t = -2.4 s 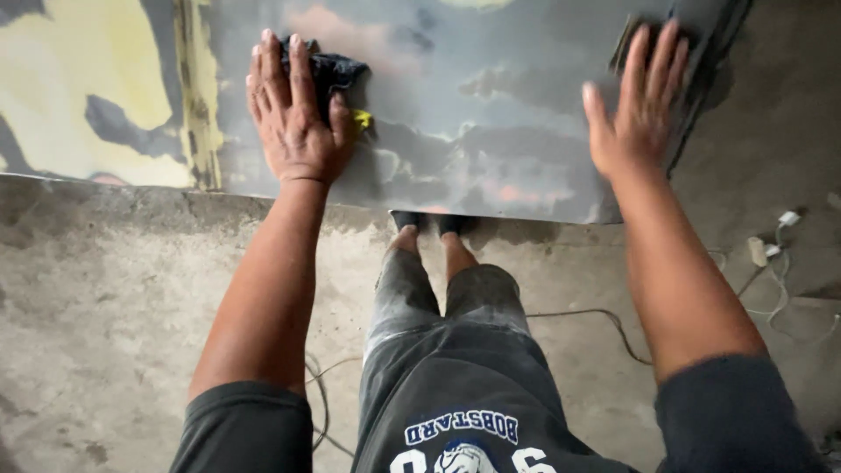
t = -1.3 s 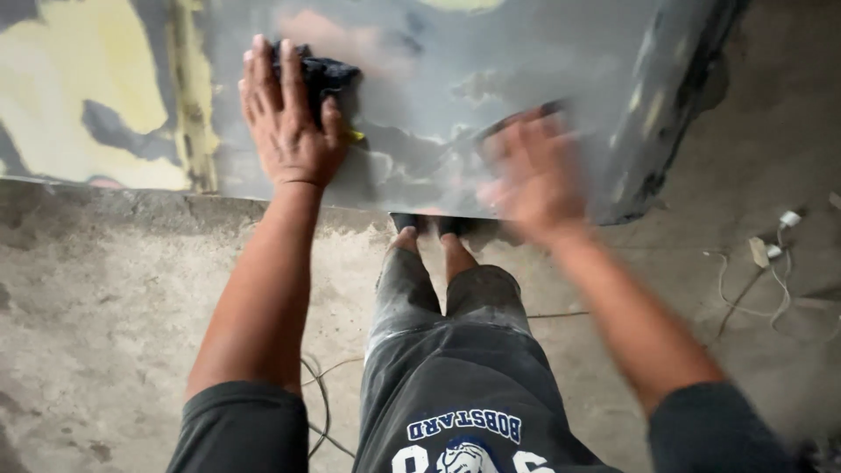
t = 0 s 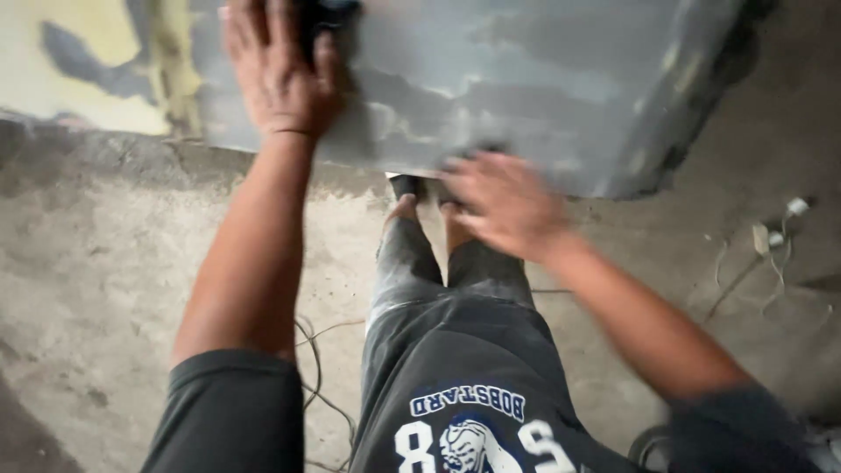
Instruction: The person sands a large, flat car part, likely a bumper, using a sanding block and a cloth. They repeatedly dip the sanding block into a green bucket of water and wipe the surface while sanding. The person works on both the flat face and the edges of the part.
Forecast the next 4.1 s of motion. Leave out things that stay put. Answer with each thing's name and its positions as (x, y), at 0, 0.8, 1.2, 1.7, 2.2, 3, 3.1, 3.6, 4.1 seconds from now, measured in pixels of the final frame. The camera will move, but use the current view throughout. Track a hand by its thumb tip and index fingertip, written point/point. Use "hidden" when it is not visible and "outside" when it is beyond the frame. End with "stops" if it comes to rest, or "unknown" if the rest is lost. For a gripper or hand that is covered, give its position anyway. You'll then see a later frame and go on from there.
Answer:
black sanding block: (478, 166) (494, 114) (380, 76) (624, 134) (581, 151) (622, 177) (602, 173) (464, 149) (342, 139)
dark gray and yellow cloth: (326, 18) (248, 6) (236, 2) outside outside outside (252, 11) (242, 1) (237, 9)
left hand: (324, 43)/outside (250, 23)/outside (240, 31)/outside (241, 6)/outside (238, 7)/outside (242, 17)/outside (250, 36)/outside (245, 15)/outside (245, 15)/outside
right hand: (466, 221)/(454, 177) (466, 178)/(466, 126) (365, 149)/(375, 87) (560, 144)/(611, 121) (525, 177)/(551, 146) (555, 199)/(596, 168) (527, 194)/(572, 162) (429, 192)/(442, 157) (341, 173)/(331, 153)

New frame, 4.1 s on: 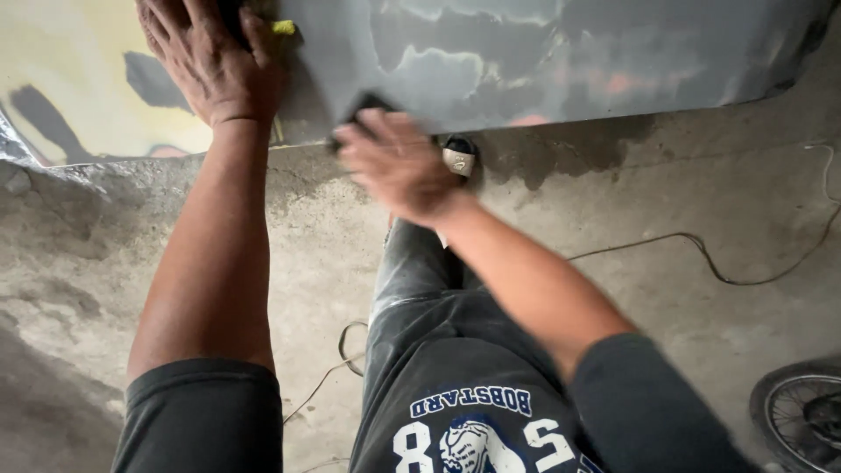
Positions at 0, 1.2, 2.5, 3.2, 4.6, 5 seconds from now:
black sanding block: (367, 124) (614, 110) (570, 76) (503, 52) outside outside
dark gray and yellow cloth: (236, 16) (236, 2) (229, 3) (222, 20) hidden (415, 37)
left hand: (246, 20)/outside (243, 32)/outside (233, 26)/outside (235, 60)/outside unknown
right hand: (373, 160)/(359, 140) (581, 158)/(581, 132) (522, 133)/(540, 89) (477, 110)/(490, 63) (475, 10)/outside outside

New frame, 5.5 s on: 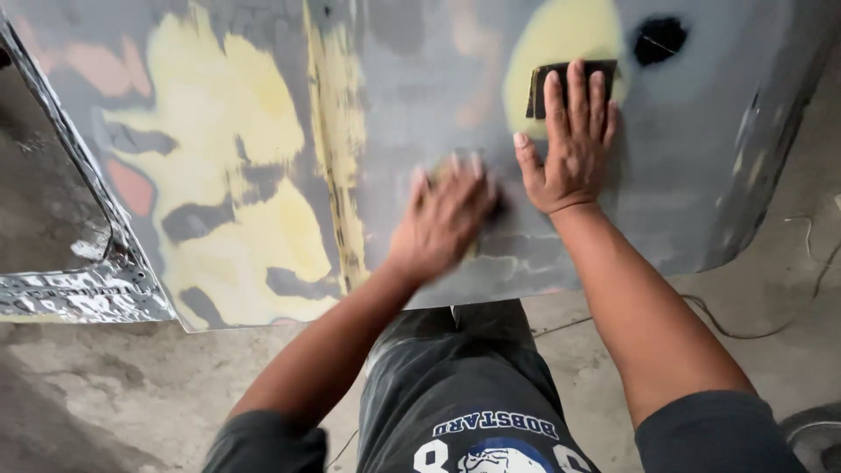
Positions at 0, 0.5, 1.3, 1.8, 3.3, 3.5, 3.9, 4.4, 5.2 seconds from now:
black sanding block: (572, 88) (575, 85) (577, 88) (383, 186) hidden (378, 154) hidden hidden (370, 179)
dark gray and yellow cloth: (476, 200) (455, 181) (421, 149) (313, 130) (296, 126) stops
right hand: (519, 132)/(554, 73) (527, 124)/(557, 70) (528, 124)/(563, 72) (374, 242)/(365, 184) (353, 57)/(357, 5) (366, 236)/(346, 181) (412, 89)/(410, 20) (437, 89)/(442, 42) (365, 252)/(350, 197)

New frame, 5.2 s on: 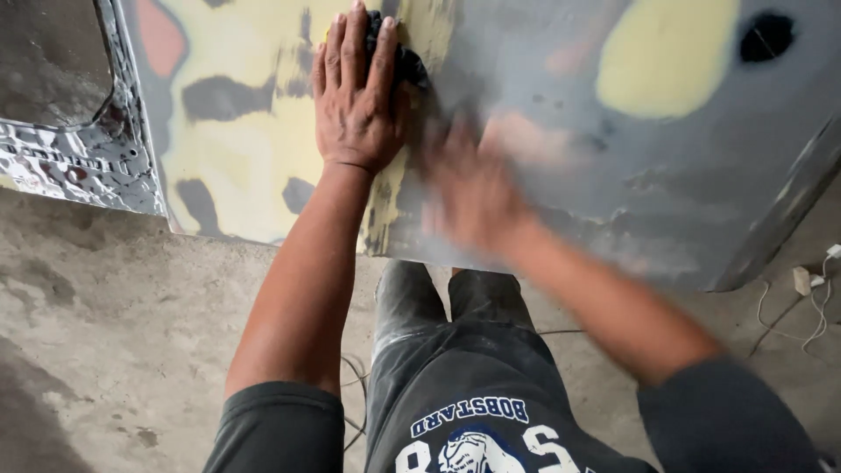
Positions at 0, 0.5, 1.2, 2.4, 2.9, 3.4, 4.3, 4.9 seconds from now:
black sanding block: (449, 134) (498, 53) (461, 236) (695, 146) (712, 139) (717, 132) (714, 136) (708, 170)
dark gray and yellow cloth: (392, 60) (395, 61) (408, 60) (519, 176) (571, 95) outside outside (450, 156)
left hand: (403, 86)/(387, 19) (403, 82)/(390, 19) (415, 78)/(393, 15) (520, 188)/(525, 144) outside (633, 22)/outside (524, 28)/outside (441, 176)/(446, 135)
right hand: (428, 211)/(423, 151) (445, 147)/(453, 84) (443, 265)/(447, 220) (623, 168)/(676, 120) (633, 167)/(688, 118) (645, 159)/(695, 113) (647, 155)/(697, 114) (652, 190)/(694, 152)

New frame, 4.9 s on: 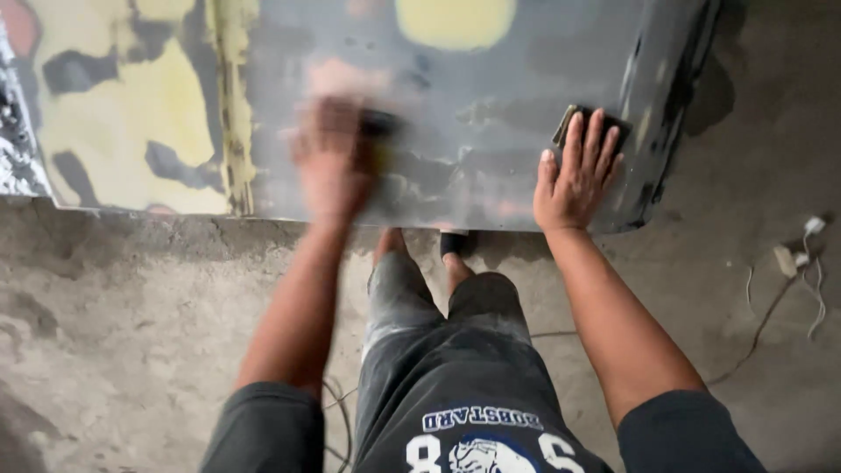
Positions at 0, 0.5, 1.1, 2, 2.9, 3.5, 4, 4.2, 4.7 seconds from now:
black sanding block: (590, 133) (572, 143) (425, 183) (226, 238) (131, 239) (120, 281) (143, 282) (135, 284) (37, 264)
dark gray and yellow cloth: (365, 129) (479, 188) (368, 211) (190, 184) (111, 41) (120, 212) (98, 193) (129, 229) outside
left hand: (358, 147)/(356, 105) (478, 210)/(486, 169) (357, 218)/(352, 185) (227, 250)/(230, 225) (132, 240)/(137, 238) (120, 284)/(124, 284) (143, 283)/(149, 284) (132, 285)/(137, 282) (20, 256)/(17, 240)
right hand: (546, 155)/(577, 117) (530, 167)/(563, 127) (399, 216)/(407, 171) (228, 240)/(221, 227) (116, 57)/(94, 43) (133, 220)/(113, 216) (100, 218)/(82, 206) (128, 246)/(113, 236) outside

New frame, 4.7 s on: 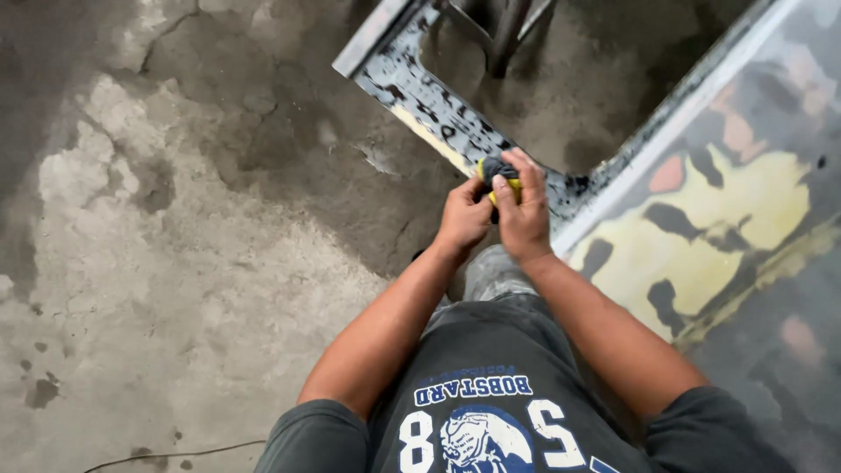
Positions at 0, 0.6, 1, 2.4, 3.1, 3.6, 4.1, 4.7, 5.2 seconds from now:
black sanding block: (488, 200) (387, 102) (340, 31) outside outside outside outside outside outside
dark gray and yellow cloth: (501, 176) (385, 57) outside outside outside outside outside outside outside
left hand: (495, 189)/(500, 178) (391, 92)/(395, 83) (344, 21)/(350, 14) outside outside outside outside outside outside
right hand: (500, 179)/(505, 158) (382, 53)/(387, 35) outside outside outside outside outside outside outside

